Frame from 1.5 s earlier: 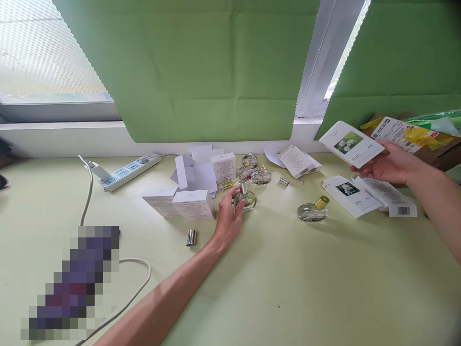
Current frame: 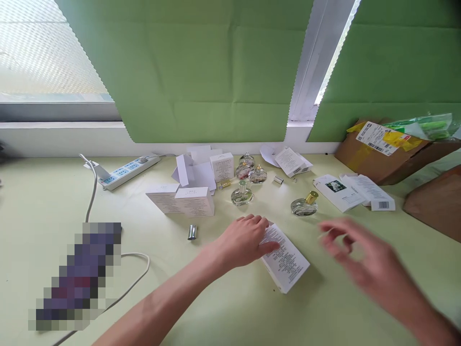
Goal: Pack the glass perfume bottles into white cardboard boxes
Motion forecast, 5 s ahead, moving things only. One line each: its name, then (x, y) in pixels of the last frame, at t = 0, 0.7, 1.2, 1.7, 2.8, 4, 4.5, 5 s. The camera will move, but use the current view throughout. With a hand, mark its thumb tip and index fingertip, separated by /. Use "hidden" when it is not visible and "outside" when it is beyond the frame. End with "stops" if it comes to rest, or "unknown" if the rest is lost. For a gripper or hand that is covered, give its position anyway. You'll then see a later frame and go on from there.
white perfume box with green picture and printed text: (284, 258) (279, 259) (273, 256) (270, 257) (264, 259) (266, 266) stops
white perfume box with flower picture and barcode: (370, 191) (374, 183) (377, 175) hidden (363, 188) stops
plain white folded cardboard insert: (196, 174) (196, 174) (196, 174) (196, 174) (187, 173) (272, 214) (272, 220) (271, 218)
left hand: (279, 244)/(269, 234) (271, 245)/(277, 232) (262, 241)/(273, 225) (263, 243)/(273, 227) (175, 158)/(169, 146) (245, 179)/(247, 177) (250, 187)/(254, 183) (271, 204)/(285, 200)

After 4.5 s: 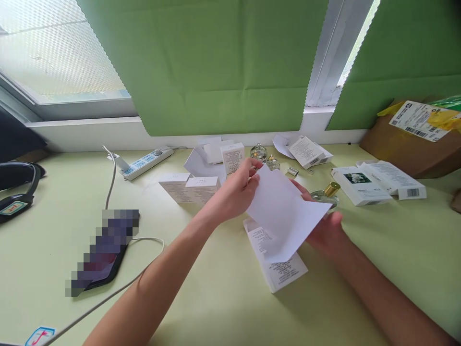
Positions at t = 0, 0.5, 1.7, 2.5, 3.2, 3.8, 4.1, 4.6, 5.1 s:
white perfume box with green picture and printed text: (279, 265) (279, 265) (279, 265) (279, 265) (279, 265) (279, 265) (279, 265) (279, 255) (273, 240)
plain white folded cardboard insert: (285, 211) (284, 210) (285, 201) (287, 199) (306, 210) (275, 202) (275, 207) (282, 191) (285, 195)
left hand: (261, 175)/(265, 172) (284, 192)/(301, 189) (288, 231)/(287, 171) (279, 218)/(292, 181) (283, 215)/(322, 193) (262, 211)/(260, 193) (261, 219)/(264, 193) (266, 241)/(254, 236) (253, 222)/(248, 222)
right hand: (333, 209)/(289, 183) (296, 203)/(285, 198) (299, 200)/(298, 176) (302, 201)/(300, 175) (296, 203)/(279, 197) (281, 213)/(282, 187) (282, 215)/(282, 182) (293, 201)/(288, 189) (297, 208)/(292, 187)

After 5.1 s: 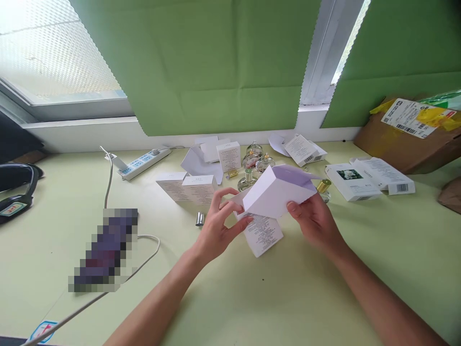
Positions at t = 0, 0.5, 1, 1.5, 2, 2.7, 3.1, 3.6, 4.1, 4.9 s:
white perfume box with green picture and printed text: (262, 234) (265, 228) (266, 225) (264, 229) (264, 229) (265, 230) stops
plain white folded cardboard insert: (278, 192) (292, 199) (294, 201) (296, 204) (288, 201) (284, 203) (283, 201) (282, 202) (277, 204) (271, 208)
left hand: (247, 218)/(242, 218) (250, 227)/(258, 215) (254, 229)/(250, 204) (256, 230)/(250, 206) (257, 229)/(251, 205) (258, 232)/(251, 205) (257, 233)/(250, 203) (258, 233)/(251, 203) (252, 230)/(254, 207) (257, 235)/(245, 199)
right hand: (287, 204)/(283, 184) (296, 218)/(295, 198) unknown

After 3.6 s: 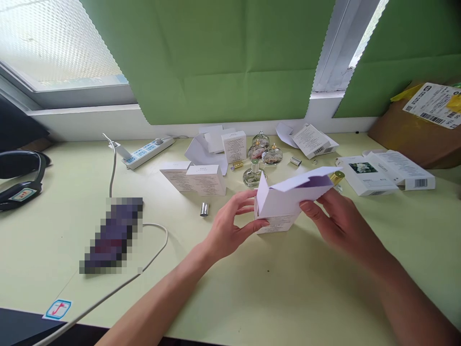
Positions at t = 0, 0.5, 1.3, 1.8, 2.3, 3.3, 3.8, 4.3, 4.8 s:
plain white folded cardboard insert: (292, 194) (287, 195) (280, 200) (278, 201) (278, 201) (278, 201) (278, 201) (278, 202) (275, 200)
left hand: (265, 225)/(258, 194) (259, 222)/(262, 198) (263, 227)/(253, 190) (259, 224)/(262, 205) (259, 223)/(269, 211) (260, 223)/(269, 213) (258, 222)/(275, 212) (259, 223)/(274, 217) (255, 219)/(274, 213)
right hand: (300, 203)/(299, 204) (299, 208)/(289, 195) (303, 190)/(295, 184) (296, 196)/(288, 185) (290, 201)/(283, 189) (292, 200)/(283, 188) (287, 204)/(276, 192) (286, 207)/(277, 193) (296, 206)/(291, 201)

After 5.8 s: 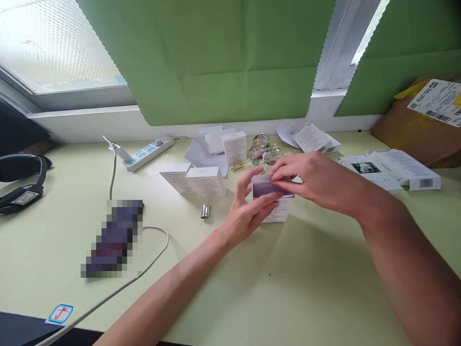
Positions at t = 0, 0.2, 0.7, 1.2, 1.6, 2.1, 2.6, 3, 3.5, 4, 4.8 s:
white perfume box with green picture and printed text: (277, 210) (277, 207) (269, 202) (270, 203) (270, 202) (272, 206) (273, 208) (273, 207) (268, 213) (280, 260) (278, 259)
plain white folded cardboard insert: (271, 187) (270, 188) (276, 178) (299, 151) (314, 159) (303, 149) (298, 153) (290, 161) (293, 161) (294, 173) (271, 180)
left hand: (271, 207)/(282, 199) (266, 208)/(279, 199) (264, 210)/(247, 181) (265, 211)/(249, 179) (265, 212)/(253, 184) (266, 214)/(259, 191) (267, 215)/(254, 198) (267, 217)/(254, 192) (264, 210)/(255, 188) (271, 218)/(267, 204) (272, 214)/(246, 180)
right hand: (276, 182)/(273, 192) (276, 182)/(275, 195) (288, 161)/(281, 167) (324, 118)/(317, 114) (324, 128)/(321, 130) (325, 116)/(319, 111) (325, 112)/(321, 110) (312, 124)/(310, 126) (301, 136)/(295, 137) (292, 154)/(289, 152) (282, 155)/(280, 159)

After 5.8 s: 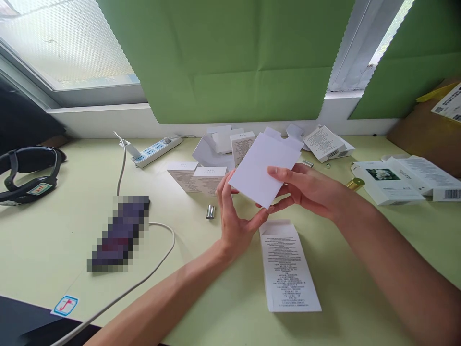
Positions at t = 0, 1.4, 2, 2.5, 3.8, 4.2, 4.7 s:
white perfume box with green picture and printed text: (289, 268) (289, 268) (289, 268) (289, 268) (290, 246) (287, 222) (277, 220)
plain white folded cardboard insert: (264, 168) (296, 182) (304, 177) (297, 177) (295, 172) (326, 146) (321, 164)
left hand: (270, 207)/(237, 174) (265, 203)/(268, 188) (269, 203)/(273, 189) (269, 202)/(273, 192) (279, 221)/(268, 223) (275, 216)/(263, 212) (274, 215)/(267, 202)
right hand: (270, 168)/(255, 165) (301, 207)/(274, 184) (308, 200)/(299, 199) (303, 198)/(279, 186) (302, 196)/(275, 184) (309, 193)/(277, 178) (317, 204)/(293, 187)

